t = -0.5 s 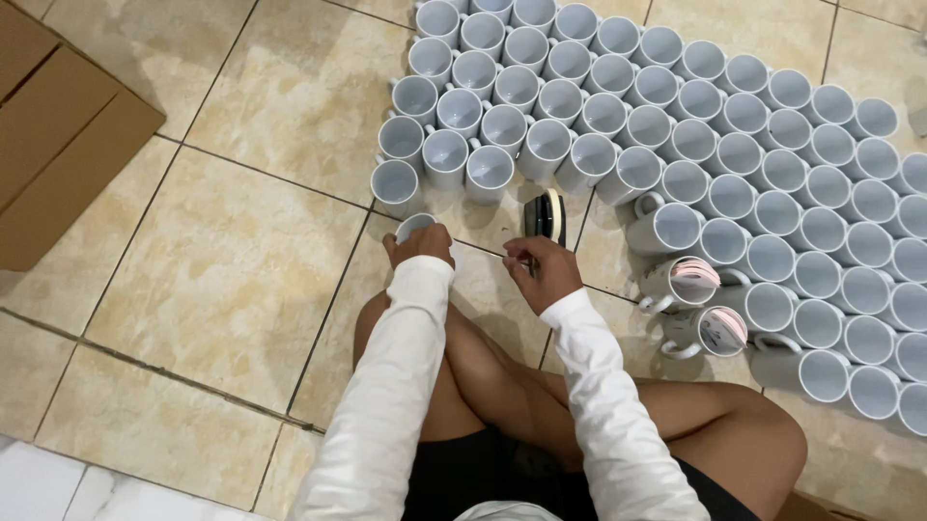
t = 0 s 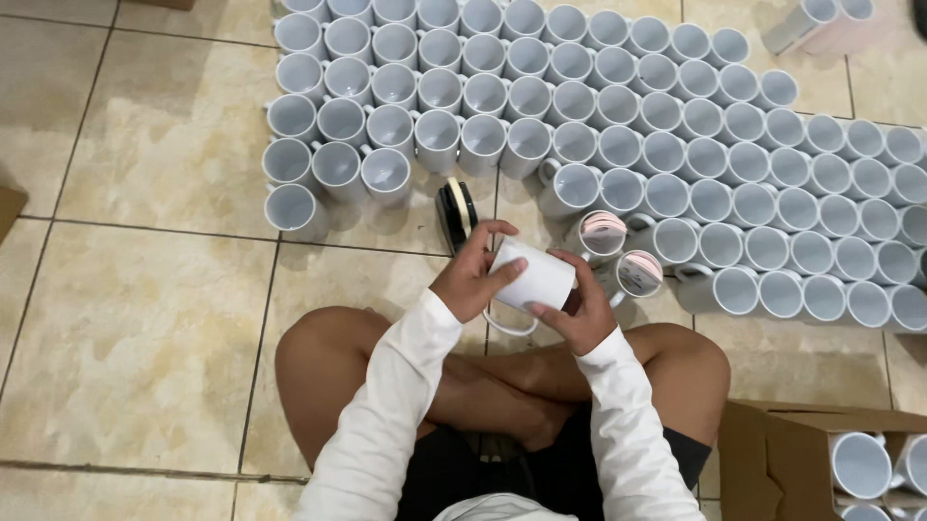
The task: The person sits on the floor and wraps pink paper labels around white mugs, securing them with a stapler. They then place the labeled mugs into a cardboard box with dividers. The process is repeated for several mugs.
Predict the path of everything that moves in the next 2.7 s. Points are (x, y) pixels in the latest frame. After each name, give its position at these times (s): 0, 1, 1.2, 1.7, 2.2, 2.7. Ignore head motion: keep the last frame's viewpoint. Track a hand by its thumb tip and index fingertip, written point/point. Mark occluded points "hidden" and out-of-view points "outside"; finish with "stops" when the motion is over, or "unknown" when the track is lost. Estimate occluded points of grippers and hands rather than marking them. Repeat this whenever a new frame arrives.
left hand: (515, 264)/(511, 233) (545, 271)/(520, 234) (551, 283)/(525, 234) (544, 275)/(522, 235) stops
right hand: (535, 307)/(555, 253) (572, 267)/(575, 255) (562, 281)/(570, 263) (599, 243)/(603, 231) (612, 233)/(616, 223) (618, 224)/(621, 221)

